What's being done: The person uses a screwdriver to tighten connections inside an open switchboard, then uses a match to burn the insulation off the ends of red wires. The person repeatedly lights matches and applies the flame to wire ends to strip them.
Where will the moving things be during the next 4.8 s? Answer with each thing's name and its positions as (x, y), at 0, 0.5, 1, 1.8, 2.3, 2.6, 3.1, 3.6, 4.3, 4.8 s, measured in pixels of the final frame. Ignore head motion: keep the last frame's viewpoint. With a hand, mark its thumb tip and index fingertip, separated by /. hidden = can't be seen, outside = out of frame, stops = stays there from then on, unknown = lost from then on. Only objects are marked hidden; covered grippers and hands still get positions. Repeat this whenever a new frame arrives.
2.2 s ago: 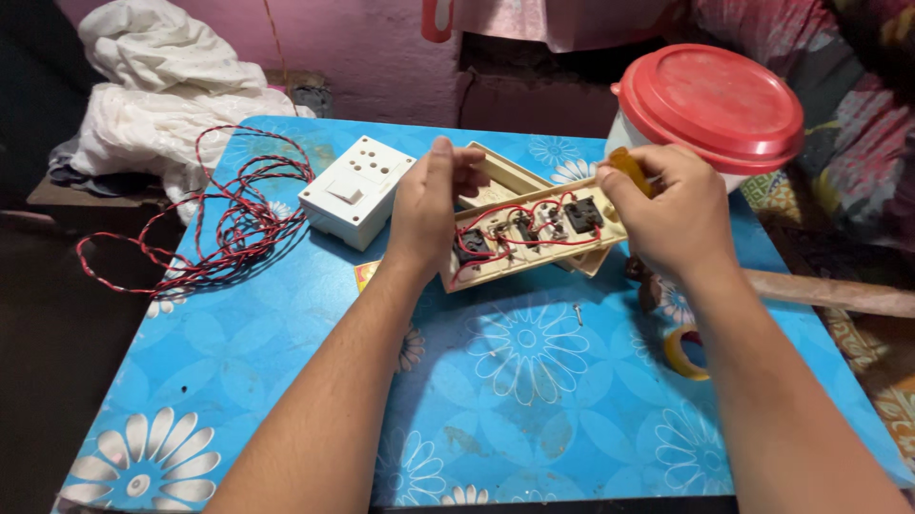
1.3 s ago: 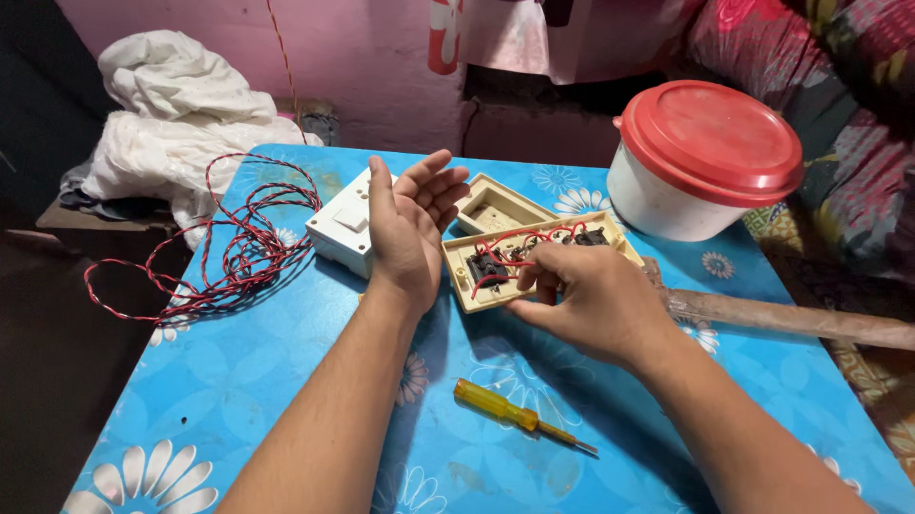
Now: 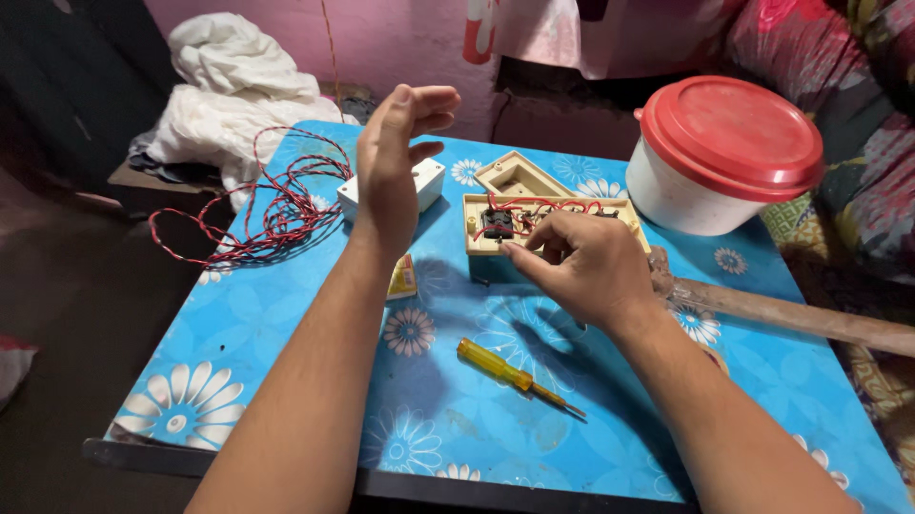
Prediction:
open switchboard panel with wiring: (553, 227) (546, 217) (531, 218) (500, 282) stops
yellow matchbox: (402, 277) (405, 259) (430, 196) (458, 215) (472, 225) (478, 224) (469, 215) (488, 211) (484, 217) (474, 211)
left hand: (399, 105)/(444, 105) (411, 254)/(393, 237) (442, 214)/(413, 175) (472, 235)/(466, 193) (461, 201)/(471, 175) (471, 216)/(492, 209) (471, 186)/(509, 224) (474, 195)/(529, 209) (484, 200)/(518, 209) (488, 202)/(512, 201)
right hand: (510, 253)/(534, 252) (522, 221)/(545, 227) (529, 209)/(545, 217) (488, 260)/(466, 205) (478, 260)/(499, 179) (480, 266)/(504, 180) (488, 254)/(491, 171) (490, 248)/(520, 155) (490, 245)/(496, 166) (506, 249)/(499, 176)

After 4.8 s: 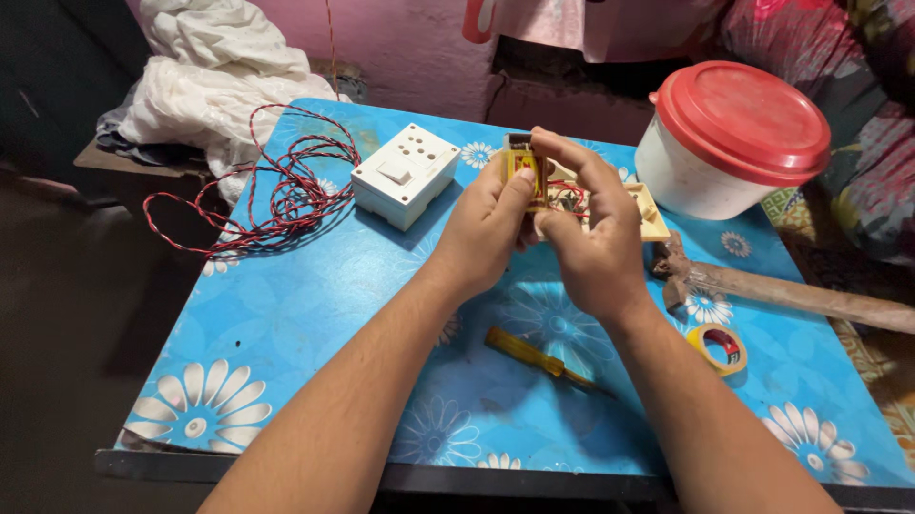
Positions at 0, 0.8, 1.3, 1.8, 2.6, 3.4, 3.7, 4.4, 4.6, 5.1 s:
yellow matchbox: (525, 171) (537, 198) (549, 198) (473, 168) (521, 183) (561, 179) (554, 164) (553, 157) (553, 162) (561, 166)
matchstick: hidden hidden (614, 168) (589, 175) (562, 165) (602, 159) (605, 155) (604, 154) (623, 148) (613, 153)
left hand: (527, 170)/(548, 171) (554, 207)/(528, 211) (552, 209)/(547, 160) (455, 133)/(476, 140) (512, 170)/(535, 158) (562, 217)/(555, 159) (548, 186)/(546, 158) (536, 171)/(544, 162) (534, 172)/(544, 172) (549, 185)/(556, 162)
right hand: (546, 214)/(543, 143) (563, 173)/(553, 182) (645, 143)/(626, 148) (600, 150)/(594, 148) (563, 172)/(576, 150) (624, 151)/(629, 129) (628, 147)/(637, 121) (623, 163)/(644, 144) (638, 160)/(664, 144) (628, 166)/(649, 153)

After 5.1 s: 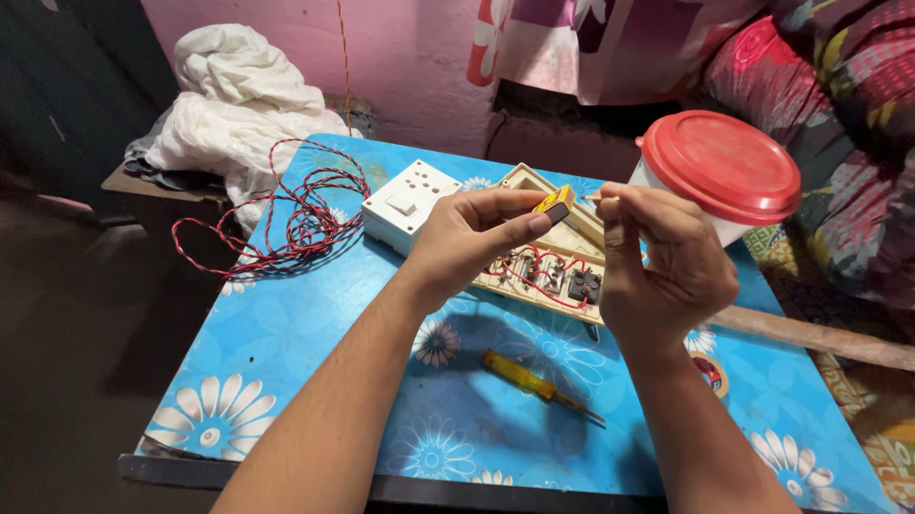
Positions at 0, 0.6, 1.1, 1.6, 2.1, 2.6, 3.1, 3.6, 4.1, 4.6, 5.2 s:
yellow matchbox: (553, 206) (552, 207) (554, 206) (553, 206) (552, 206) (550, 207) (551, 215) (453, 201) (437, 239) hidden hidden
matchstick: (596, 198) (591, 201) (590, 200) (587, 200) (587, 201) (618, 188) (596, 205) (615, 195) (612, 197) (585, 212) (567, 217)
short red wire: hidden hidden hidden hidden hidden hidden hidden hidden hidden (499, 241) (520, 232)
left hand: (541, 223)/(549, 202) (541, 223)/(547, 203) (542, 216)/(553, 207) (541, 220)/(552, 198) (542, 223)/(549, 203) (536, 219)/(544, 206) (535, 232)/(547, 216) (467, 208)/(449, 170) (442, 245)/(466, 222) (492, 241)/(486, 233) (500, 238)/(497, 229)
right hand: (610, 209)/(626, 200) (605, 204)/(620, 198) (602, 205)/(617, 200) (601, 205)/(617, 199) (606, 210)/(617, 202) (641, 193)/(648, 186) (608, 192)/(615, 184) (640, 193)/(638, 185) (636, 192)/(633, 185) (608, 201)/(603, 192) (588, 208)/(582, 200)

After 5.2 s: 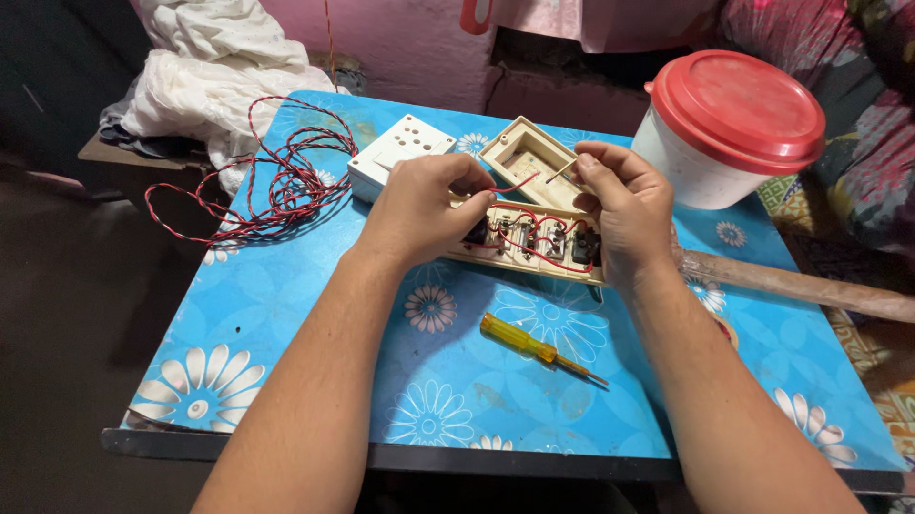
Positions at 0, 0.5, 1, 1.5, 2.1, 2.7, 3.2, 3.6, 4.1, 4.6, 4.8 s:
matchstick: (563, 170) (556, 174) (550, 174) stops
right hand: (585, 159)/(579, 151) (579, 163)/(571, 156) (574, 165)/(566, 159) (572, 166)/(565, 159) (571, 166)/(564, 159) (572, 167)/(563, 160) (572, 167)/(565, 159) (571, 167)/(562, 160) (568, 171)/(560, 162) stops

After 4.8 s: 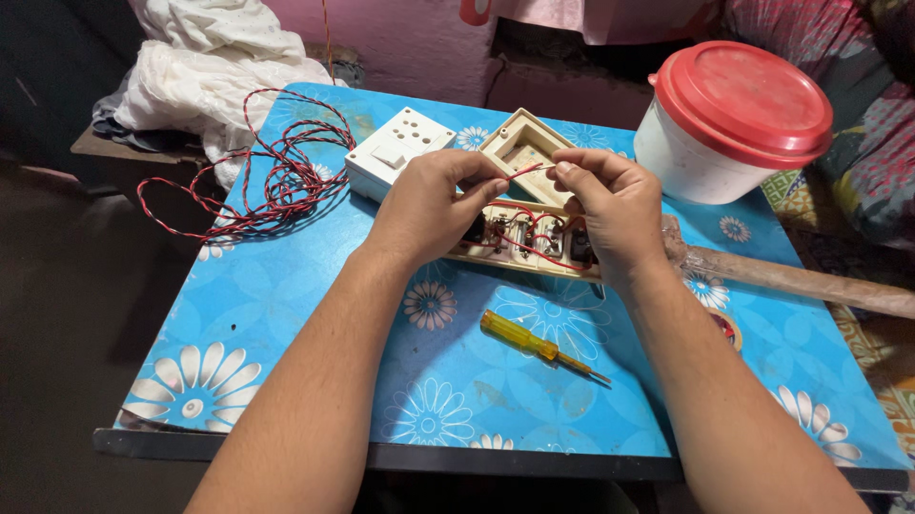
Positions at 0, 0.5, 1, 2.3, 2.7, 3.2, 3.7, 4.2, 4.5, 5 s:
short red wire: (522, 173) (517, 173) (515, 173) (513, 171) (512, 170) (512, 170) (515, 173) (516, 174) (518, 179) (503, 181)
left hand: (505, 184)/(501, 180) (503, 182)/(498, 178) (503, 182)/(495, 184) (499, 182)/(498, 200) (496, 183)/(495, 199) (499, 181)/(491, 194) (497, 181)/(485, 194) (501, 181)/(489, 189) (506, 185)/(496, 190) (499, 184)/(487, 190)
right hand: (564, 167)/(556, 158) (560, 171)/(551, 165) (561, 169)/(553, 163) (564, 160)/(560, 153) (557, 168)/(552, 158) (561, 166)/(558, 157) (576, 167)/(569, 157) (610, 168)/(605, 145) (540, 185)/(543, 157) (663, 132)/(664, 114)

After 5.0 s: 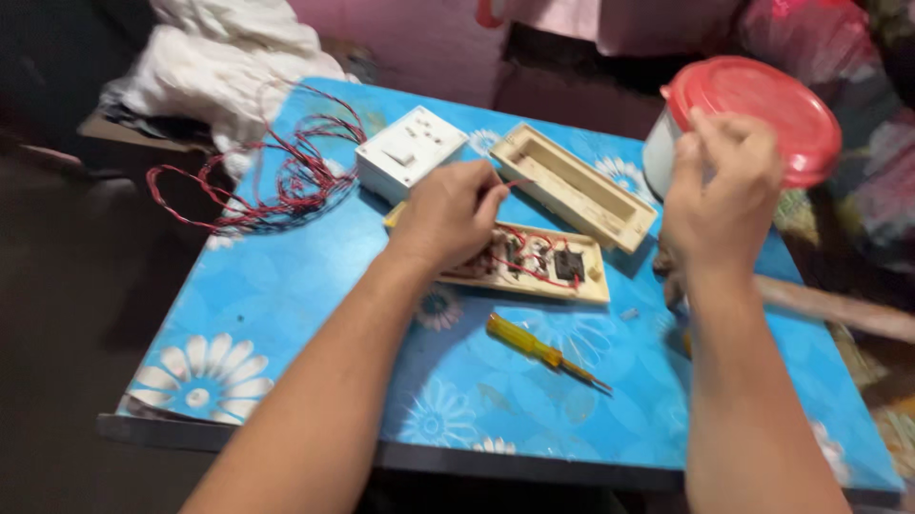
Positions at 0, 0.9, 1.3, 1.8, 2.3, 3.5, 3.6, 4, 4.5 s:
cream switchboard back cover: (575, 187) (562, 182) (568, 191) (623, 107) (560, 152) (550, 170) (545, 179) (532, 176) (530, 173)
right hand: (670, 143)/(672, 126) (585, 223)/(585, 210) (614, 219)/(619, 193) (674, 161)/(674, 157) (604, 209)/(604, 210) (617, 181)/(629, 173) (609, 189)/(618, 179) (578, 187)/(578, 173) (548, 180)/(547, 178)

